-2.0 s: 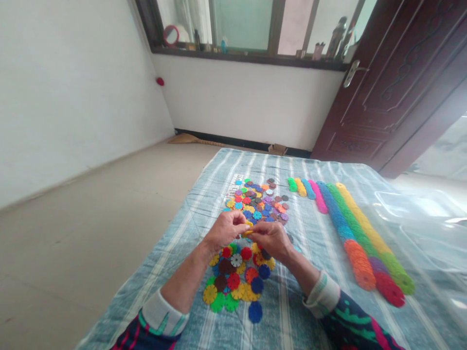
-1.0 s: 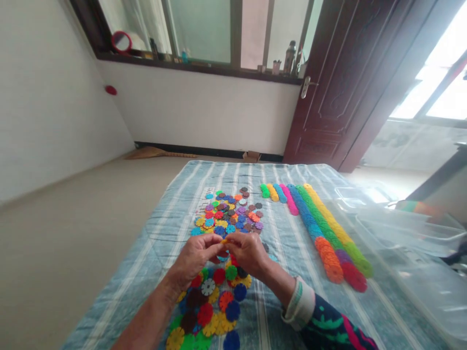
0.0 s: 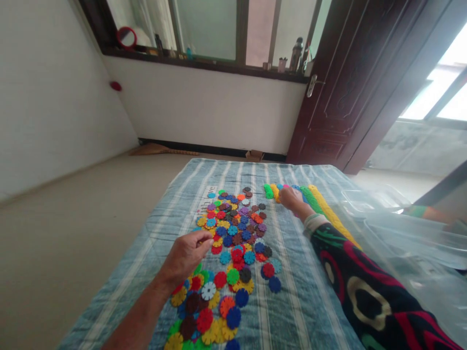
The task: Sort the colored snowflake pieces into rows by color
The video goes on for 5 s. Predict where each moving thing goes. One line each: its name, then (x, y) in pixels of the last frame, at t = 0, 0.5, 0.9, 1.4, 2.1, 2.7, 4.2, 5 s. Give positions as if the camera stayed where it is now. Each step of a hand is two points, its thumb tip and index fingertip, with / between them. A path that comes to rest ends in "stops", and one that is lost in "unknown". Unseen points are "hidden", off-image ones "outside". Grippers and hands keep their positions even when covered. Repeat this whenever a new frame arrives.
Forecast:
small stack of light blue snowflake pieces: hidden hidden (249, 258) hidden hidden (230, 234) (252, 222) (278, 209)
left hand: (213, 241)/(215, 245) (227, 255)/(223, 260) (226, 260)/(225, 262) (223, 267)/(221, 269) (219, 283)/(219, 283) (217, 274)/(213, 274) (233, 239)/(233, 236) (217, 242)/(219, 246)
right hand: (282, 198)/(282, 199) (257, 234)/(257, 236) (253, 262)/(250, 259) (256, 262)/(254, 257) (234, 230)/(235, 229) (235, 237)/(231, 230) (259, 221)/(254, 222) (270, 216)/(269, 217)

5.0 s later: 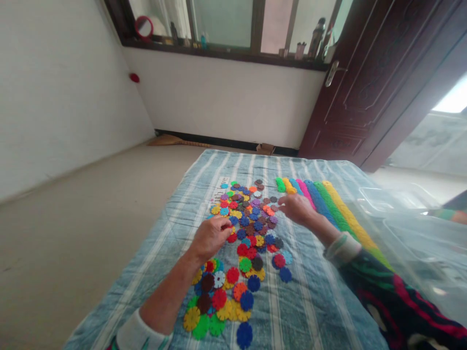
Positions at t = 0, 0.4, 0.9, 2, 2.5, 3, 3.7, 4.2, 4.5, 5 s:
small stack of light blue snowflake pieces: (290, 201) (300, 198) (300, 198) (300, 198) (300, 198) (300, 198) hidden hidden hidden hidden
small stack of light blue snowflake pieces: hidden hidden (212, 222) (225, 216) (220, 217) (238, 213) (278, 201) (299, 195) (298, 199) (299, 199)
left hand: (229, 228)/(231, 233) (206, 220)/(209, 224) (211, 223)/(210, 223) (222, 217)/(224, 215) (218, 216)/(221, 213) (239, 212)/(235, 210) (245, 213)/(244, 211) (241, 213)/(241, 215) stops
right hand: (281, 208)/(280, 209) (247, 247)/(250, 248) (247, 239)/(246, 241) (243, 220)/(245, 222) (241, 220)/(242, 222) (238, 212)/(240, 215) (280, 203)/(278, 205) (303, 196)/(301, 193) (292, 192)/(295, 191) (288, 194)/(292, 192)

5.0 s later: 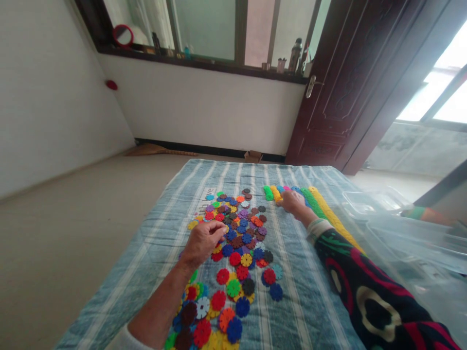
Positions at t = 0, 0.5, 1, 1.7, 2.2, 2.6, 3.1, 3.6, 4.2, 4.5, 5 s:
small stack of yellow snowflake pieces: hidden hidden (206, 234) (191, 254) (194, 249) (212, 249) (239, 252) (242, 248) (279, 202) stops
left hand: (227, 229)/(228, 231) (196, 219)/(198, 220) (206, 236)/(207, 234) (192, 253)/(192, 252) (192, 252)/(190, 253) (214, 251)/(207, 253) (244, 256)/(238, 253) (243, 255)/(241, 252) (239, 246)/(235, 251) stops
right hand: (278, 203)/(282, 201) (280, 203)/(281, 200) (230, 227)/(230, 227) (237, 233)/(240, 235) (251, 263)/(244, 261) (250, 264)/(245, 263) (242, 255)/(246, 252) (242, 253)/(238, 256) (283, 205)/(278, 204) (281, 204)/(274, 198) (280, 208)/(274, 201)

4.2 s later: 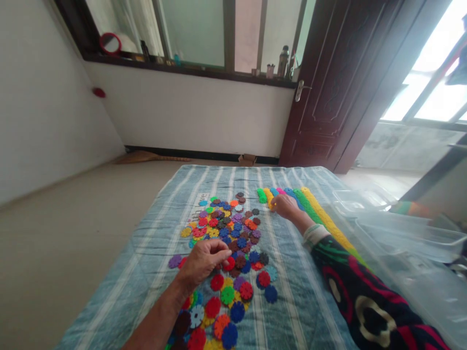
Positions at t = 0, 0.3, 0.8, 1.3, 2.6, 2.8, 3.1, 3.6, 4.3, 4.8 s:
left hand: (233, 252)/(229, 257) (233, 253)/(229, 258) (233, 254)/(229, 259) (234, 254)/(229, 259) (252, 265)/(247, 262) (261, 296)/(256, 280) (259, 319)/(255, 297) (251, 304)/(248, 289) outside/(224, 323) (204, 343)/(207, 317)
right hand: (276, 208)/(272, 207) (275, 207)/(267, 201) (273, 211)/(268, 204) (274, 209)/(273, 203) (292, 260)/(283, 246) (298, 295)/(290, 286) (304, 305)/(297, 302) (291, 293)/(285, 297) (279, 292)/(278, 295) (261, 295)/(263, 297)

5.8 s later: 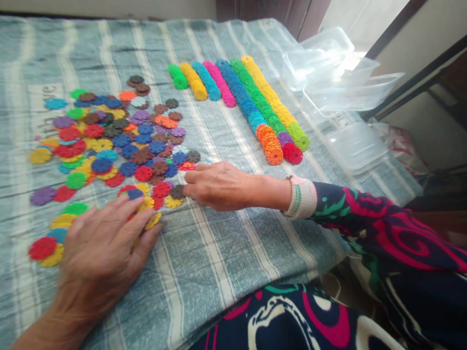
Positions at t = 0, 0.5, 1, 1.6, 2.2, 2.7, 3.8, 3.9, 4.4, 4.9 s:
small stack of green snowflake pieces: hidden hidden hidden hidden hidden hidden (90, 245) (83, 269) (59, 294) (72, 271)
yellow snowflake piece: hidden (59, 314) (51, 323) (37, 345) (18, 329) (73, 321) (80, 317) (70, 319) (38, 313) (40, 306)
heap of mixed-color snowflake pieces: (102, 228) (39, 271) outside stops
left hand: (160, 230)/(154, 214) (61, 292)/(56, 274) (68, 310)/(59, 294) (47, 341)/(48, 330) (21, 326)/(46, 311) (76, 318)/(90, 311) (89, 315)/(93, 324) (79, 312)/(84, 324) (50, 303)/(69, 301) (58, 300)/(83, 288)
right hand: (196, 193)/(195, 199) (188, 202)/(194, 203) (191, 208)/(195, 206) (188, 207)/(195, 206) (148, 221)/(158, 221) (140, 208)/(152, 211) (96, 239)/(103, 246) (88, 262)/(94, 266) (51, 301)/(73, 288) (74, 267)/(86, 266)

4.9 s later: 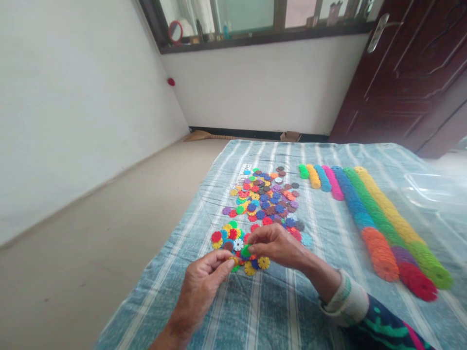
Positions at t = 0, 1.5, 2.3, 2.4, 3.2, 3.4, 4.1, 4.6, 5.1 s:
small stack of green snowflake pieces: (246, 252) (254, 242) (248, 250) (247, 250) (245, 257) (245, 257) (304, 173) stops
yellow snowflake piece: (233, 260) hidden (226, 276) stops
left hand: (235, 262)/(237, 264) (235, 262)/(234, 271) (246, 247)/(249, 251) (247, 248)/(250, 250) (246, 255)/(245, 253) (248, 256)/(246, 256) (239, 248)/(244, 256) (239, 248)/(243, 256) (234, 245)/(239, 252)
right hand: (248, 251)/(249, 253) (256, 244)/(255, 248) (249, 251)/(247, 253) (249, 250)/(248, 253) (247, 255)/(250, 263) (248, 257)/(252, 265) (308, 174)/(306, 174) (308, 174)/(306, 172) (306, 175)/(299, 172)

